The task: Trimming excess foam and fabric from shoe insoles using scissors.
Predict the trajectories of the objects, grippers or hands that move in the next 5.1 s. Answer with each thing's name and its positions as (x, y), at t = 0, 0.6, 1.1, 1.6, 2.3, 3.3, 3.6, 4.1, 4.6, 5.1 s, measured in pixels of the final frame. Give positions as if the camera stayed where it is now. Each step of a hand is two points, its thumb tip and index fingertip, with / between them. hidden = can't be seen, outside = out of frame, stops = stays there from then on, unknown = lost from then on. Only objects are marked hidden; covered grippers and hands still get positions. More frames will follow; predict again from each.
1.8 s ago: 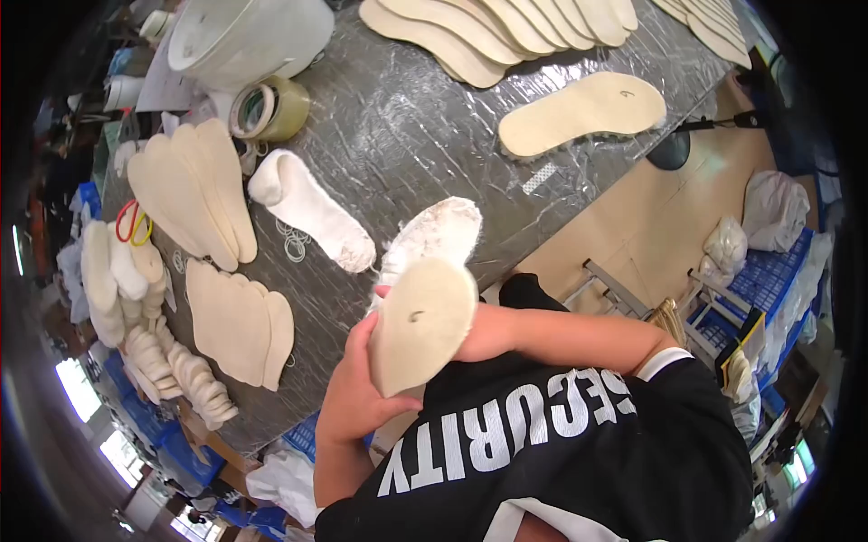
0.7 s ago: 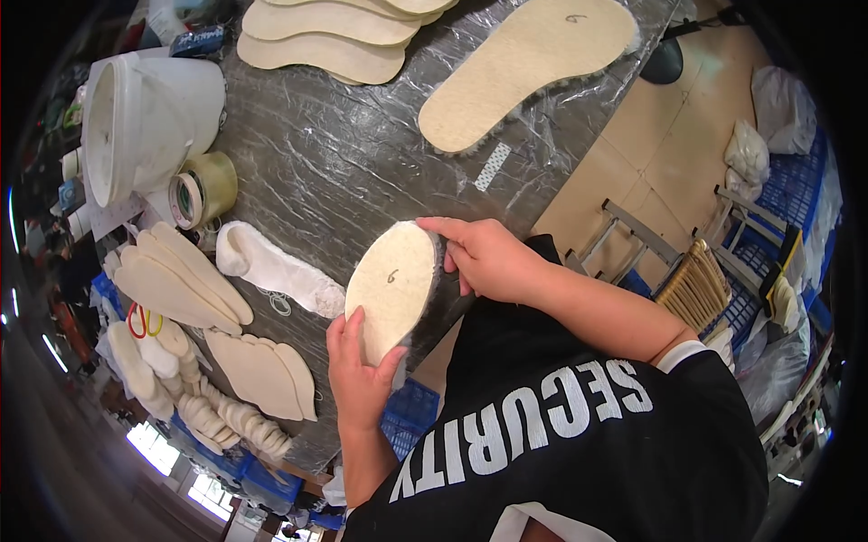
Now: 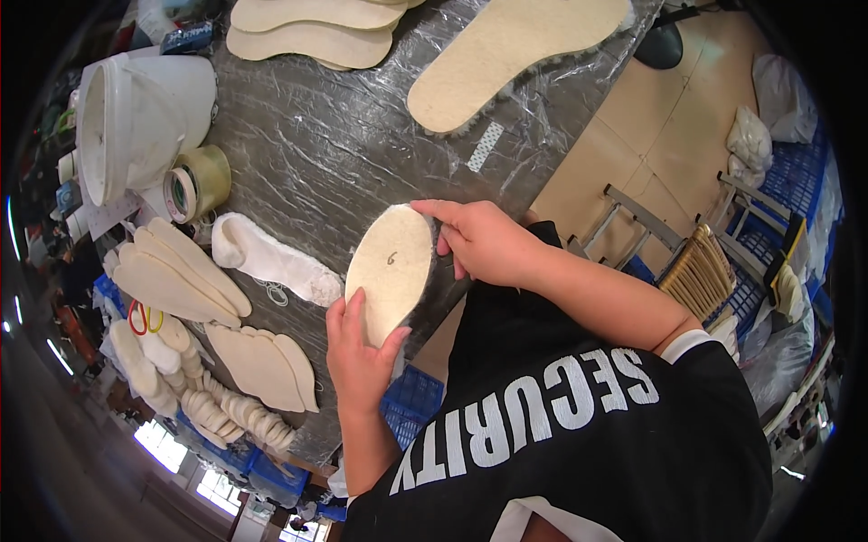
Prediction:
beige insole marked 6: (389, 274) (386, 274) (390, 297) (389, 294) (393, 277) (377, 328) (377, 328) (375, 332) (378, 331) (383, 318)
white fluffy insole lining: hidden hidden hidden hidden hidden (358, 364) (356, 361) (354, 365) (339, 348) (336, 353)
left hand: (408, 332)/(357, 295) (410, 331)/(361, 290) (361, 360)/(347, 337) (366, 343)/(360, 329) (355, 354)/(361, 343) (357, 341)/(364, 337) (355, 340)/(363, 330) (351, 343)/(361, 335) (347, 346)/(359, 339) (369, 360)/(360, 338)
right hand: (450, 233)/(415, 211) (432, 261)/(395, 226) (445, 265)/(412, 234) (417, 261)/(378, 216) (402, 347)/(337, 349) (360, 318)/(358, 310) (358, 318)/(356, 310) (357, 319)/(355, 310) (373, 309)/(367, 297) (378, 332)/(364, 324)

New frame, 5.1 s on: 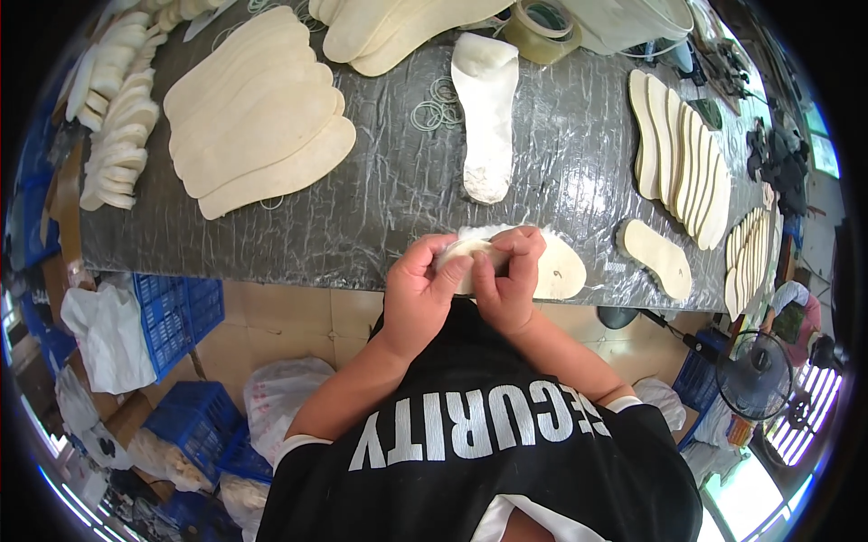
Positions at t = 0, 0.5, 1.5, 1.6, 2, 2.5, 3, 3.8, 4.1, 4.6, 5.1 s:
beige insole marked 6: (545, 267) (466, 264) (511, 329) (511, 330) (487, 319) (488, 320) (468, 316) (463, 265) (451, 251) (442, 271) (447, 291)
white fluffy insole lining: (481, 233) (452, 235) (500, 337) (500, 338) (482, 330) (480, 331) (460, 327) (461, 299) (457, 279) (450, 248) (450, 269)
left hand: (464, 267)/(458, 241) (401, 249)/(407, 243) (445, 309)/(461, 300) (446, 310)/(460, 301) (442, 310)/(452, 303) (452, 304)/(447, 302) (435, 301)/(434, 298) (432, 289)/(444, 281) (446, 299)/(449, 287) (381, 242)/(371, 213) (419, 301)/(423, 284)
right hand: (473, 256)/(494, 244) (466, 259)/(479, 235) (508, 332)/(416, 271) (510, 332)/(415, 273) (519, 336)/(418, 293) (519, 345)/(419, 314) (482, 352)/(446, 327) (495, 308)/(493, 238) (473, 314)/(488, 241) (485, 301)/(479, 279) (493, 299)/(485, 284)

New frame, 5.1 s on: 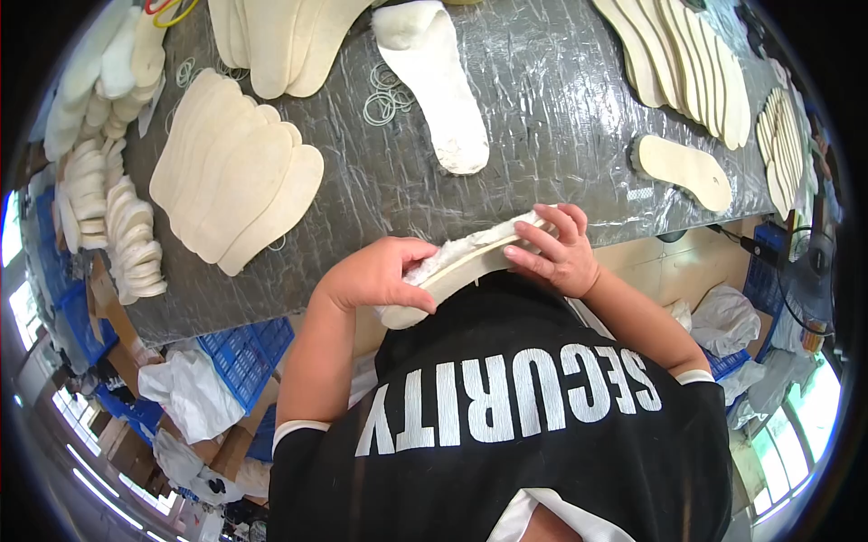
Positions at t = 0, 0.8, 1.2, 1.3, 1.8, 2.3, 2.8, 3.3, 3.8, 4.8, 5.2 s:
beige insole marked 6: (464, 271) (478, 260) (475, 266) (483, 262) (468, 267) (470, 268) (478, 271) (486, 254) hidden hidden (516, 222)
white fluffy insole lining: (461, 248) (482, 239) (482, 248) (482, 249) (460, 255) (476, 257) (477, 262) (484, 245) (538, 212) (509, 217) (517, 240)
left hand: (436, 291)/(441, 269) (465, 281)/(465, 261) (466, 279)/(458, 265) (473, 275)/(464, 262) (465, 238)/(469, 247) (473, 248)/(471, 260) (482, 252)/(481, 260) (468, 268)/(465, 255) (485, 252)/(501, 248) (445, 250)/(430, 196) (441, 253)/(437, 230)
right hand: (518, 263)/(499, 255) (517, 263)/(499, 250) (499, 273)/(505, 219) (497, 272)/(504, 232) (502, 266)/(507, 245) (492, 274)/(508, 242) (498, 278)/(507, 248) (503, 266)/(508, 251) (530, 262)/(528, 254) (550, 229)/(582, 196) (572, 238)/(580, 227)

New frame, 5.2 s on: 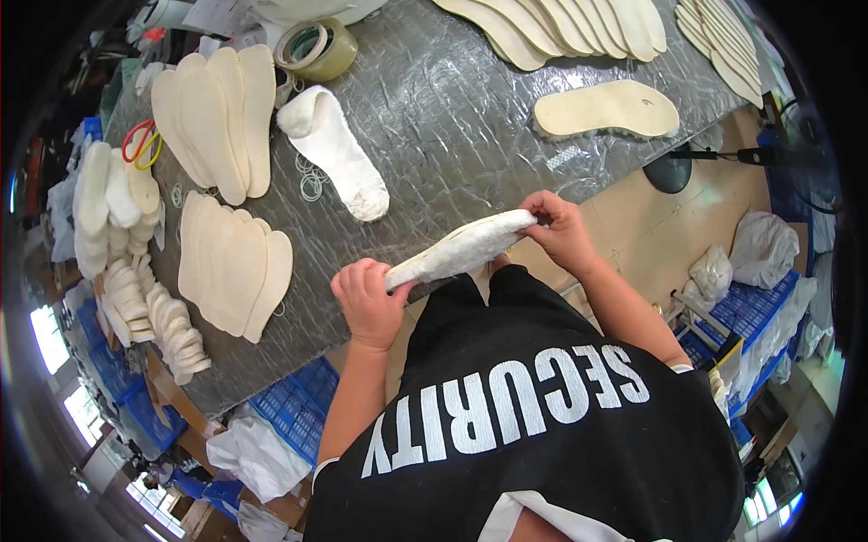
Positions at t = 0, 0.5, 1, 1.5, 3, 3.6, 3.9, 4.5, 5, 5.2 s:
beige insole marked 6: (454, 236) (458, 256) (464, 256) hidden (546, 260) (542, 214) (563, 209) (560, 254) (556, 285) (548, 280)
white fluffy insole lining: (461, 251) (459, 265) (465, 266) (474, 266) (534, 240) (521, 184) (549, 207) (568, 275) (556, 298) (553, 302)
left hand: (403, 284)/(385, 267) (392, 289)/(385, 281) (419, 282)/(408, 270) (454, 257)/(454, 260) (525, 283)/(507, 266) (537, 224)/(526, 226) (531, 203)/(532, 192) (545, 280)/(561, 272) (538, 295)/(549, 288) (524, 298)/(535, 296)
right hand: (518, 229)/(520, 216) (532, 232)/(534, 227) (535, 238)/(539, 232) (523, 244)/(524, 233) (588, 231)/(588, 222) (568, 218)/(595, 168) (551, 231)/(538, 153) (562, 256)/(542, 233) (544, 270)/(539, 273) (546, 281)/(534, 279)

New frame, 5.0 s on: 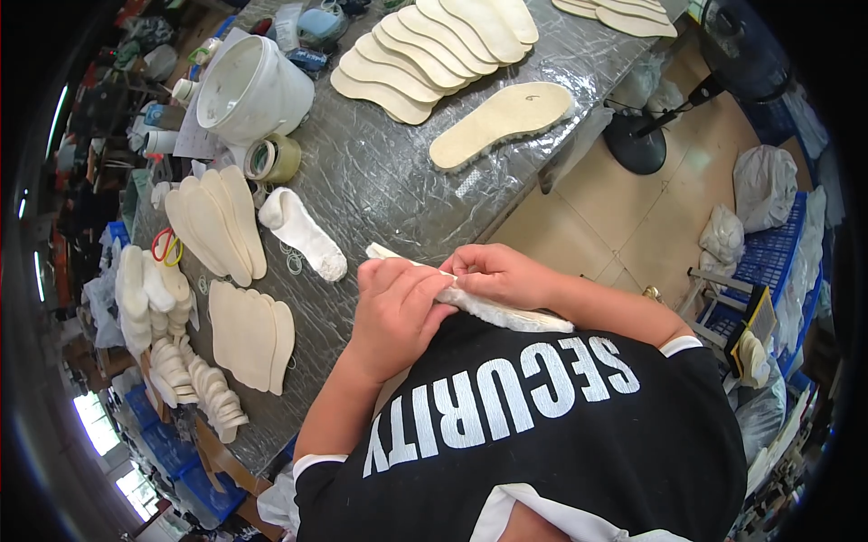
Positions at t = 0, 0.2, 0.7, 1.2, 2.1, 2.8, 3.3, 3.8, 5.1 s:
beige insole marked 6: (464, 291) (453, 289) (436, 279) (427, 270) (435, 266) (463, 293) hidden hidden hidden
white fluffy insole lining: (468, 302) (464, 306) (458, 317) (455, 320) (455, 307) (465, 298) (477, 335) (474, 351) (481, 344)
left hand: (442, 303)/(440, 294) (431, 308)/(430, 303) (436, 319)/(434, 312) (437, 324)/(437, 321) (433, 310)/(436, 297) (451, 308)/(454, 292) (466, 320)/(462, 311) (458, 337)/(455, 324) (462, 349)/(463, 339)
right hand: (455, 282)/(458, 287) (456, 291)/(453, 293) (468, 328)/(475, 310) (475, 326)/(472, 309) (476, 303)/(476, 291) (482, 300)/(478, 291) (489, 325)/(480, 297) (478, 338)/(477, 322) (492, 339)/(484, 324)

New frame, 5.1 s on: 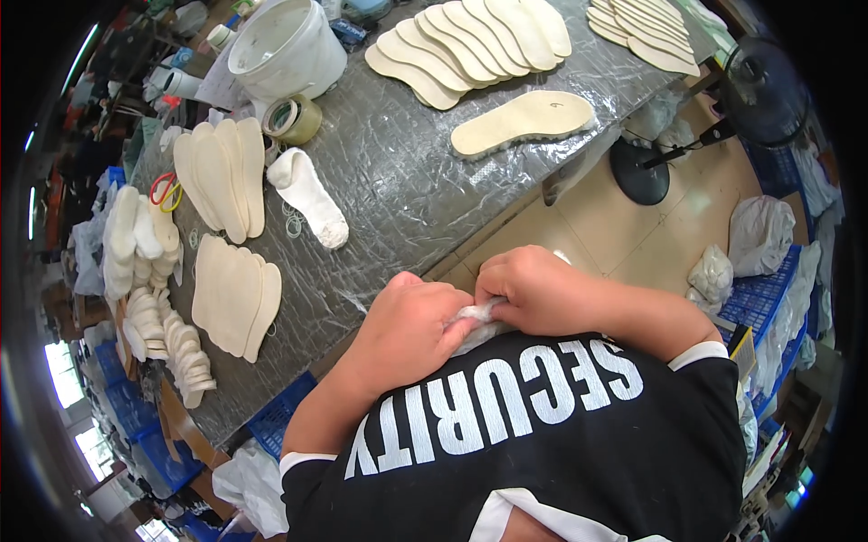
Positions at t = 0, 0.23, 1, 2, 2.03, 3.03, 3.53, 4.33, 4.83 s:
beige insole marked 6: hidden hidden (459, 267) (454, 227) (453, 235) (404, 267) (315, 315) (264, 296) (284, 275)
white fluffy insole lining: (481, 322) (485, 319) (464, 293) (430, 222) (435, 225) (378, 284) (291, 312) (257, 309) hidden
left hand: (463, 324)/(465, 315) (462, 323)/(455, 325) (430, 280)/(441, 267) (442, 258)/(429, 249) (444, 263)/(429, 254) (372, 271)/(382, 277) (303, 331)/(301, 333) (228, 328)/(237, 326) (199, 205)/(199, 198)
right hand: (493, 320)/(486, 304) (494, 318)/(490, 307) (473, 283)/(442, 242) (456, 245)/(443, 211) (463, 238)/(445, 208) (401, 257)/(394, 230) (314, 308)/(309, 285) (257, 305)/(257, 286) (275, 286)/(284, 260)

